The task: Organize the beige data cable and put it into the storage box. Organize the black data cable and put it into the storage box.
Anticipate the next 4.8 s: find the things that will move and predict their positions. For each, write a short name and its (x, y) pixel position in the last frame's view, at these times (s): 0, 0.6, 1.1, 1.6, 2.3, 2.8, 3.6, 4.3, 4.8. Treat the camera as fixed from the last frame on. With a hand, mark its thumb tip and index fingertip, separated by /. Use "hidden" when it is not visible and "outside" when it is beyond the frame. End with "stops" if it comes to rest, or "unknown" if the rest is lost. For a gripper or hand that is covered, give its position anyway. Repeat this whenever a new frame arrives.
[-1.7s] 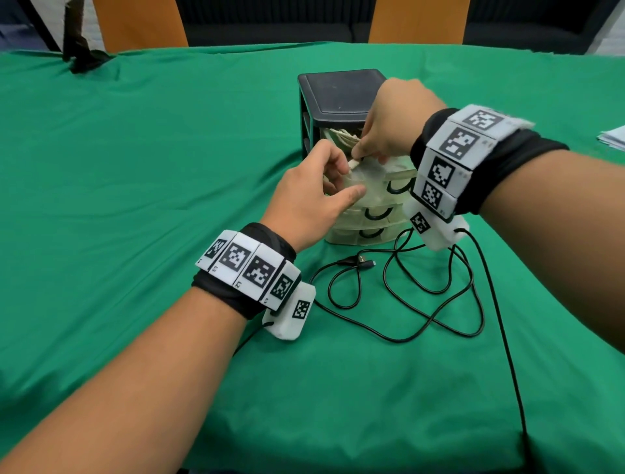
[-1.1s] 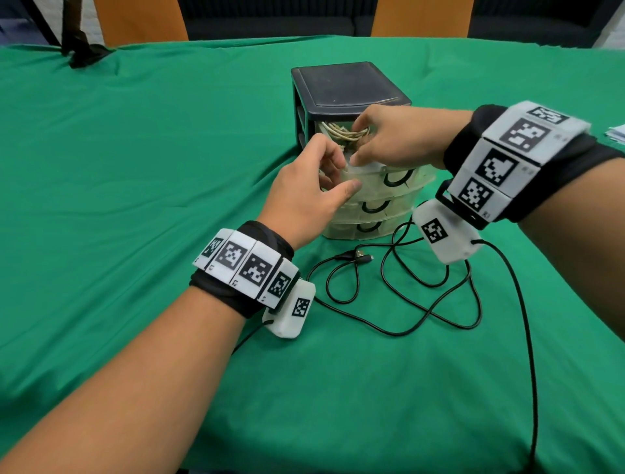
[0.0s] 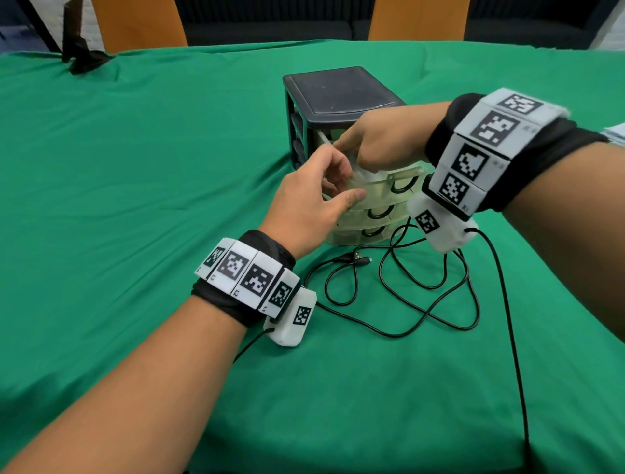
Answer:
beige data cable: (343, 141) (353, 143) (357, 152) stops
black data cable: (398, 281) (398, 281) (398, 281) (385, 301) (389, 299) (399, 284) (405, 298) (357, 296) (393, 303)
translucent plastic drawer with black handle: (384, 180) (387, 180) (395, 191) stops
left hand: (365, 191)/(347, 178) (339, 201)/(347, 172) (328, 254)/(334, 251) (320, 286)/(330, 264) (354, 226)/(370, 234) (344, 200)/(343, 201) (345, 187)/(352, 222) (332, 167)/(332, 141) (359, 202)/(334, 255)
right hand: (371, 151)/(327, 157) (384, 128)/(336, 132) (389, 230)/(366, 252) (368, 276)/(362, 283) (356, 237)/(341, 232) (376, 197)/(374, 199) (361, 206)/(352, 235) (313, 291)/(318, 311) (346, 230)/(355, 228)

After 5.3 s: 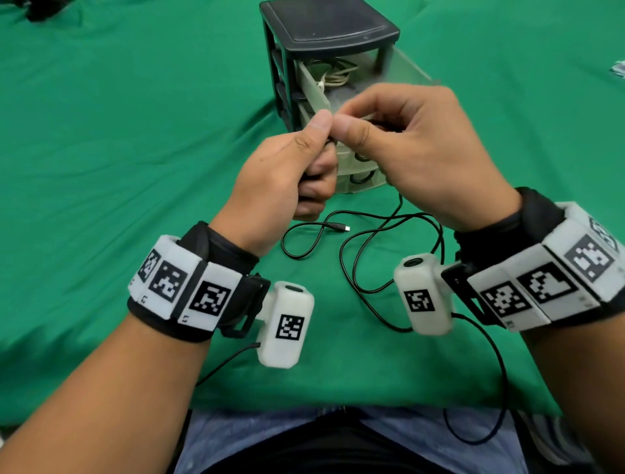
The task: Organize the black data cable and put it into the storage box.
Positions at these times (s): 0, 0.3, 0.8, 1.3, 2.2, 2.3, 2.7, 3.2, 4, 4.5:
black data cable: (371, 230) (366, 234) (348, 233) (359, 232) (359, 212) (354, 208) (307, 113) (288, 82) (348, 138) (299, 85)
left hand: (324, 116)/(310, 172) (313, 83)/(311, 139) (294, 26)/(315, 44) (350, 88)/(338, 111) (357, 85)/(337, 145) (346, 73)/(337, 133) (280, 1)/(302, 41) (329, 86)/(324, 100) (367, 105)/(358, 179) (302, 5)/(311, 38)
right hand: (328, 120)/(331, 129) (338, 91)/(333, 117) (315, 147)/(318, 172) (321, 176)/(340, 197) (357, 92)/(361, 150) (347, 105)/(357, 161) (342, 125)/(355, 186) (343, 180)/(370, 206) (353, 87)/(374, 145) (330, 155)/(364, 208)

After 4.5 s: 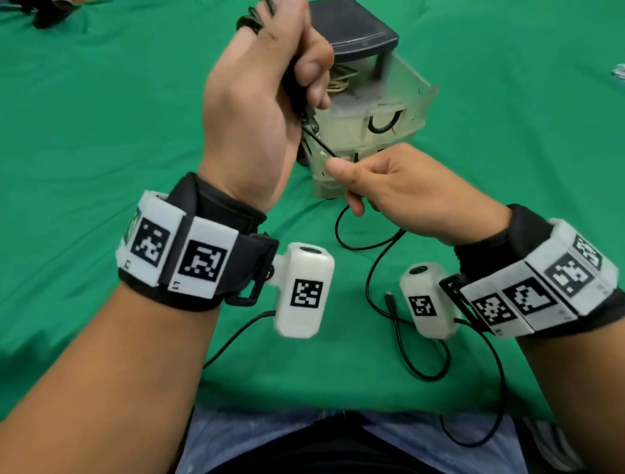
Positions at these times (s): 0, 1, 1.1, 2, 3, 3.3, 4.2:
black data cable: (296, 93) (351, 153) (339, 140) (305, 95) (280, 110) (271, 77) (325, 149)
left hand: (298, 16)/(307, 48) (370, 108)/(338, 174) (356, 89)/(336, 158) (353, 99)/(341, 119) (282, 26)/(295, 84) (322, 76)/(317, 86) (338, 107)/(312, 167)
right hand: (328, 161)/(362, 213) (344, 75)/(356, 116) (344, 84)/(355, 142) (326, 193)/(349, 224) (324, 147)/(332, 191) (304, 191)/(328, 220) (345, 109)/(336, 134)

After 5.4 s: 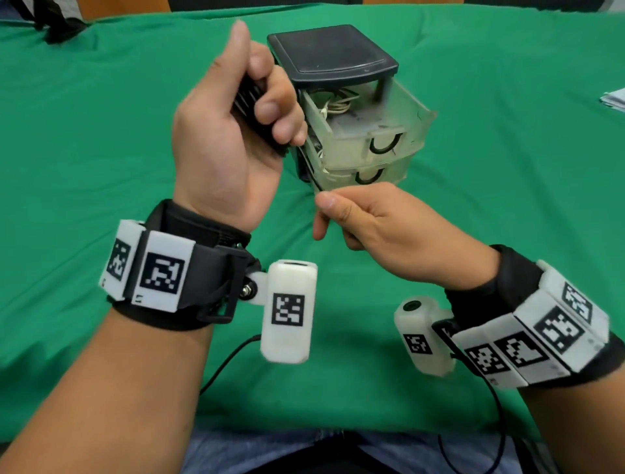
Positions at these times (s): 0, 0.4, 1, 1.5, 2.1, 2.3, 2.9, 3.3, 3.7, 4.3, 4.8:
black data cable: (257, 109) (319, 143) (343, 204) (337, 206) (319, 207) (323, 206) (329, 201) (328, 206) (330, 200) (324, 197) (334, 203)
left hand: (246, 40)/(267, 82) (357, 131)/(328, 179) (362, 159)/(355, 237) (367, 165)/(349, 197) (325, 134)/(301, 191) (334, 127)/(291, 176) (325, 129)/(302, 183) (325, 135)/(303, 188) (323, 127)/(304, 178) (310, 129)/(314, 179) (322, 139)/(328, 181)
right hand: (318, 192)/(321, 237) (318, 211)/(338, 229) (325, 216)/(319, 162) (348, 186)/(341, 176) (352, 176)/(330, 164) (361, 155)/(346, 144) (332, 165)/(321, 173) (310, 201)/(331, 139) (319, 176)/(339, 143) (323, 170)/(322, 137) (324, 196)/(322, 184)

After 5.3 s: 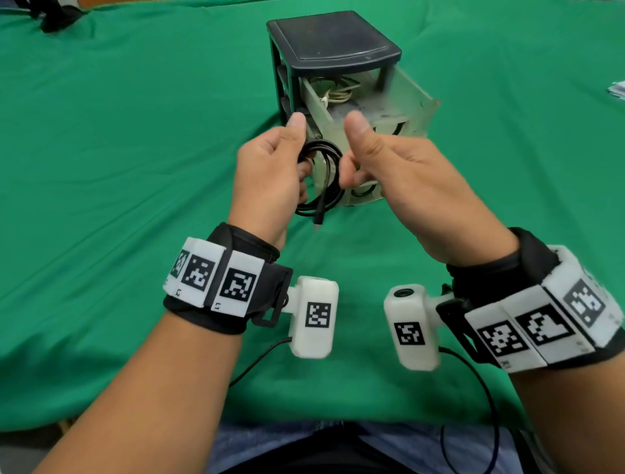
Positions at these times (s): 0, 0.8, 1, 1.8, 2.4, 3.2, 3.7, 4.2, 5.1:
black data cable: (318, 178) (319, 164) (307, 162) (327, 163) (336, 176) (336, 177) (345, 187) (342, 170) (362, 90)
left hand: (299, 118)/(300, 154) (320, 113)/(309, 143) (311, 112)/(296, 143) (303, 114)/(301, 149) (318, 127)/(319, 158) (323, 124)/(329, 157) (337, 139)/(345, 164) (325, 126)/(335, 130) (324, 71)/(329, 44)
right hand: (341, 119)/(341, 186) (331, 188)/(345, 179) (349, 169)/(334, 169) (358, 160)/(342, 159) (332, 181)/(331, 169) (329, 183)/(326, 185) (329, 211)/(324, 204) (341, 183)/(351, 158) (371, 74)/(391, 64)

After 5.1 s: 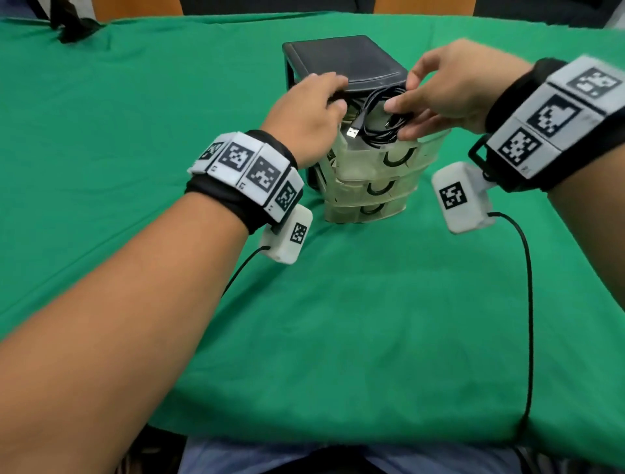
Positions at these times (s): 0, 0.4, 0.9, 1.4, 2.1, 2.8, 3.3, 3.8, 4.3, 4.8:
black data cable: (379, 116) (371, 122) (366, 113) (364, 125) (360, 121) (367, 110) (367, 110) (367, 110) hidden hidden
translucent plastic drawer with black handle: (381, 145) (381, 145) (381, 145) (381, 145) (381, 145) (381, 145) (385, 133) (364, 117) (356, 109) (356, 110)
left hand: (339, 95)/(344, 69) (338, 103)/(341, 75) (339, 106)/(341, 77) (331, 101)/(342, 76) (325, 102)/(342, 78) (333, 103)/(342, 80) (351, 84)/(330, 71) (321, 79)/(317, 79) stops
right hand: (385, 99)/(405, 91) (368, 108)/(383, 111) (381, 99)/(387, 99) (368, 106)/(375, 106) (366, 124)/(373, 123) (448, 54)/(440, 58) (410, 141)/(425, 85) (389, 119)/(391, 70) (382, 100)/(389, 73) (382, 134)/(392, 75)

